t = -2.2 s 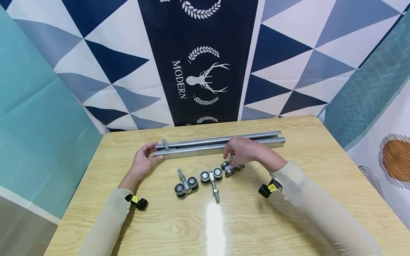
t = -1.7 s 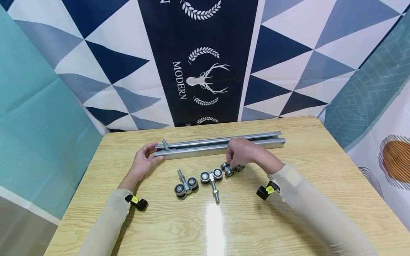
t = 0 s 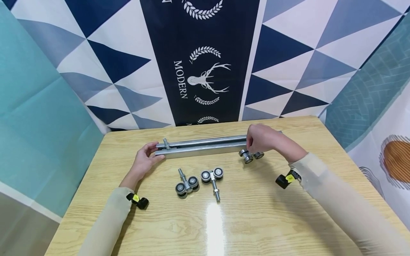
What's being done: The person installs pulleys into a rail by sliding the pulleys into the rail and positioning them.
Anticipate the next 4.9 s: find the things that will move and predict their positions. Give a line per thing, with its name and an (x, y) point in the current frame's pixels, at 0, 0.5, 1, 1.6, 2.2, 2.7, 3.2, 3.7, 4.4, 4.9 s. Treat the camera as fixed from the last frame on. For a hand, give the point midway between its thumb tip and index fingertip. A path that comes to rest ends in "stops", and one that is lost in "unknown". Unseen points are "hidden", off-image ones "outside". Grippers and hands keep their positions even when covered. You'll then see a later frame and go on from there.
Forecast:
four-wheel metal pulley with threaded bolt: (251, 154) (266, 146) (280, 140) (293, 138) (298, 135) (297, 135) (295, 140) stops
right hand: (260, 149) (273, 141) (288, 134) (300, 131) (305, 128) (303, 129) (302, 133) (301, 133) (303, 121) (306, 120)

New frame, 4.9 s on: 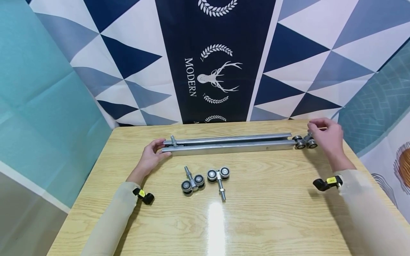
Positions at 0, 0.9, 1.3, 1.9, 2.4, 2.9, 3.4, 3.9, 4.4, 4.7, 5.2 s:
four-wheel metal pulley with threaded bolt: (305, 142) (305, 141) (304, 141) (302, 140) (296, 140) (296, 140) (289, 139) (280, 138) (269, 139) (263, 139) (249, 140)
right hand: (318, 123) (318, 126) (318, 125) (315, 124) (305, 126) (307, 126) (300, 128) (289, 129) (277, 130) (272, 131) (257, 132)

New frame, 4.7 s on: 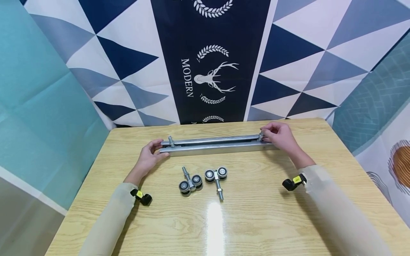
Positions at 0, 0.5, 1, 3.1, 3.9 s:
four-wheel metal pulley with threaded bolt: (260, 139) (246, 139) (228, 141) (207, 143) (206, 142)
right hand: (268, 131) (254, 132) (234, 134) (212, 136) (211, 135)

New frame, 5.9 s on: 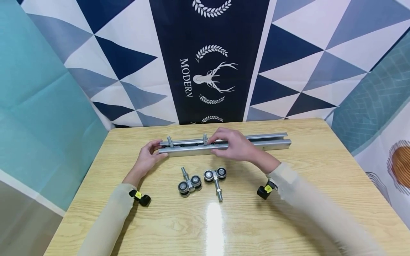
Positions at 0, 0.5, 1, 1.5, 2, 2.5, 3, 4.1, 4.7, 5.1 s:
right hand: (216, 148) (216, 157) (219, 169) (223, 181) (224, 191) (226, 197) (226, 201) (227, 201) stops

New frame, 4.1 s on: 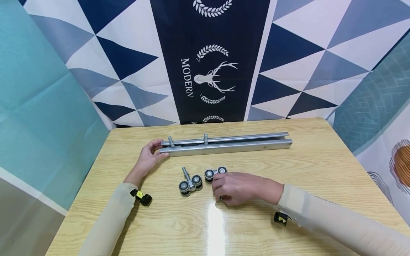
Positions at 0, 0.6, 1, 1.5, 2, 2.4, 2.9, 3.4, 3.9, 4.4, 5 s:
right hand: (228, 200) (231, 200) (230, 202) (228, 201) (224, 191) (220, 178) (218, 174) (216, 165) (217, 164) (219, 168) (222, 170)

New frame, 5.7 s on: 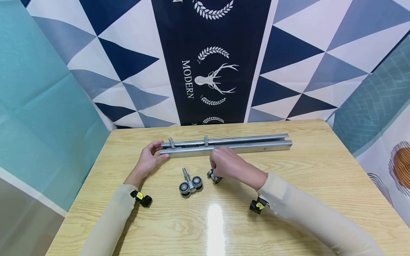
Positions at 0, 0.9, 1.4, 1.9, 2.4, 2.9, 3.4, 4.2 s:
four-wheel metal pulley with threaded bolt: (216, 174) (218, 174) (225, 174) (237, 168) (249, 162) (259, 156) (273, 150) (289, 145)
right hand: (224, 171) (226, 170) (233, 170) (248, 162) (258, 157) (268, 150) (281, 144) (297, 138)

